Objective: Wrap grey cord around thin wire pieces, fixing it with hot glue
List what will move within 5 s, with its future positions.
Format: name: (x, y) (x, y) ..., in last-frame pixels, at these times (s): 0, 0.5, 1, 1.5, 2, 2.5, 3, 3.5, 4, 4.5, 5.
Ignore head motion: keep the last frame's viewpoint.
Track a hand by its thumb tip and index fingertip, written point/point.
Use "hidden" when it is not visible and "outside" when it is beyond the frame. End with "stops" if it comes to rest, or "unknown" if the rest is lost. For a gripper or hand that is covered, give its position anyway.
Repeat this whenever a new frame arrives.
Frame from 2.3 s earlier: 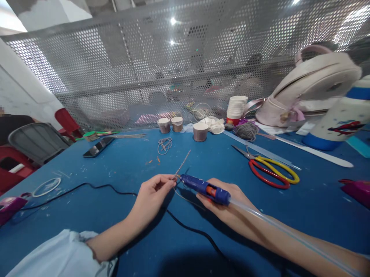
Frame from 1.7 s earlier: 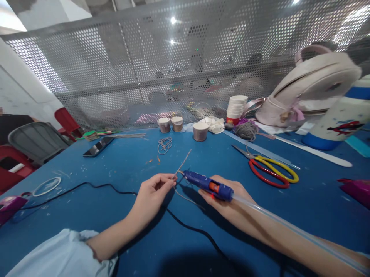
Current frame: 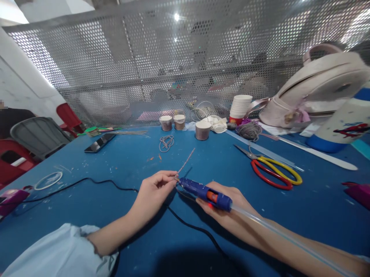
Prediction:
blue hot glue gun: (206, 195) (214, 185) (214, 162) stops
thin wire wrapped with grey cord: (184, 165) (181, 163) (176, 161) (175, 160) (181, 164) (182, 163) (180, 163) (179, 164) (181, 165) stops
left hand: (177, 180)/(178, 186) (177, 178)/(177, 182) (173, 176)/(172, 179) (171, 175)/(170, 179) (175, 179)/(172, 183) (174, 179)/(173, 185) (176, 182)/(175, 186) (175, 181)/(168, 189) (173, 179)/(169, 189) (175, 180)/(169, 186) (175, 180)/(170, 190)
right hand: (200, 197)/(202, 201) (205, 188)/(209, 194) (212, 165)/(211, 163) (206, 194)/(209, 199) (175, 178)/(175, 178) (177, 179)/(179, 183) (177, 180)/(179, 184) (178, 181)/(180, 185) (177, 182)/(180, 186) (175, 185)/(178, 188) (175, 185)/(178, 189)

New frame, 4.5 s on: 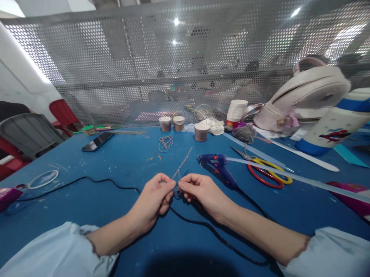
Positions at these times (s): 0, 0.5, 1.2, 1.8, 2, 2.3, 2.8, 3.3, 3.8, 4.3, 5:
thin wire wrapped with grey cord: (181, 165) (182, 166) (182, 167) (182, 166) (183, 167) (183, 168) (181, 164) (181, 166) (180, 161) (183, 166) (194, 168)
left hand: (177, 179)/(170, 185) (177, 179)/(172, 188) (176, 179)/(169, 187) (175, 179)/(174, 187) (177, 179)/(174, 186) (177, 179)/(171, 187) (176, 179)/(174, 189) (178, 182)/(174, 187) (175, 177)/(172, 183) (178, 182)/(173, 186) (181, 189)/(182, 192)
right hand: (177, 183)/(179, 187) (177, 184)/(180, 187) (177, 185)/(180, 188) (177, 185)/(179, 189) (177, 185)/(179, 188) (176, 186)/(179, 189) (175, 186)/(179, 189) (176, 186)/(179, 189) (175, 189)/(179, 193) (187, 173)/(185, 172) (203, 157)/(199, 163)

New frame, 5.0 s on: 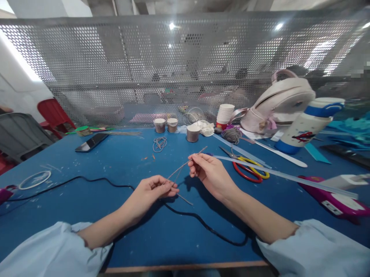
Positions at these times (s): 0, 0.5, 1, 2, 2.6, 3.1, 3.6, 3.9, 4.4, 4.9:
blue hot glue gun: (204, 159) (204, 159) (204, 159) (204, 159) (210, 161) (202, 176) (199, 180) stops
thin wire wrapped with grey cord: (184, 165) (185, 164) (183, 163) (180, 161) (177, 159) (179, 159) stops
left hand: (173, 183)/(173, 186) (167, 178)/(170, 186) (166, 177)/(168, 183) (165, 175)/(167, 179) (164, 173)/(167, 176) (166, 175)/(170, 179) stops
right hand: (191, 155)/(189, 160) (190, 156)/(187, 161) (177, 174)/(180, 179) (206, 180)/(212, 187) (206, 171)/(202, 173) (194, 183)/(202, 189) (193, 185)/(201, 192) stops

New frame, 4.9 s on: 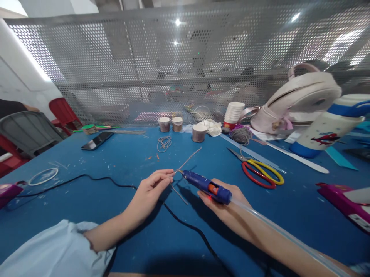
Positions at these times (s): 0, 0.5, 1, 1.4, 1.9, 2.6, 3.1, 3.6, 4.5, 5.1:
blue hot glue gun: (208, 187) (211, 184) (210, 183) (208, 187) (207, 188) (209, 185) (203, 193) (203, 196) (203, 196) (211, 168)
thin wire wrapped with grey cord: (185, 162) (185, 161) (185, 163) (187, 163) (186, 162) (185, 161) (185, 160) (185, 161) (186, 160) (178, 157)
left hand: (171, 179)/(175, 183) (170, 178)/(174, 184) (171, 179)/(176, 184) (171, 179)/(176, 183) (171, 177)/(175, 185) (169, 176)/(175, 181) (169, 177)/(175, 182) (169, 177)/(174, 185) (169, 177)/(174, 185) (166, 172)/(169, 179)
right hand: (200, 190)/(209, 199) (202, 187)/(209, 195) (202, 187)/(208, 195) (200, 191)/(208, 199) (199, 192)/(206, 201) (200, 189)/(207, 197) (196, 197)/(205, 206) (195, 198)/(203, 207) (195, 198)/(203, 207) (208, 171)/(206, 170)

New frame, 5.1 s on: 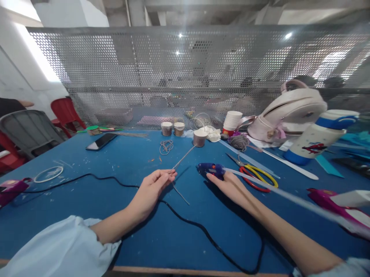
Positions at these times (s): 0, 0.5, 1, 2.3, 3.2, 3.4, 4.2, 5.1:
thin wire wrapped with grey cord: (182, 159) (184, 158) (189, 159) (186, 163) (186, 165) (186, 166) (185, 166) (183, 164)
left hand: (171, 172)/(174, 179) (170, 175)/(175, 181) (170, 176)/(173, 185) (171, 176)/(166, 186) (171, 177)/(163, 183) (170, 175)/(163, 184) (168, 175)/(166, 187) (171, 176)/(167, 186)
right hand: (208, 174)/(207, 173) (218, 198)/(219, 201) (180, 169)/(180, 172) (180, 173)/(184, 177) (180, 174)/(183, 178) (180, 174)/(183, 178) (178, 176)/(180, 178) (177, 177)/(178, 179)

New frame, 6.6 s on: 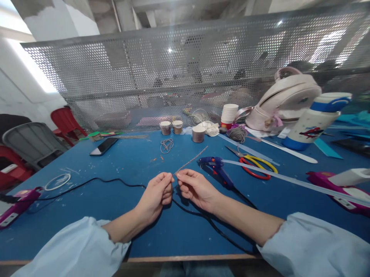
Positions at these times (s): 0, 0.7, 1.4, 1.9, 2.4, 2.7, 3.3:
right hand: (177, 174)/(179, 176) (176, 176)/(178, 178) (176, 176)/(178, 178) (176, 176)/(178, 178) (174, 179)/(177, 182) (172, 183)/(175, 187) (188, 161)/(186, 165)

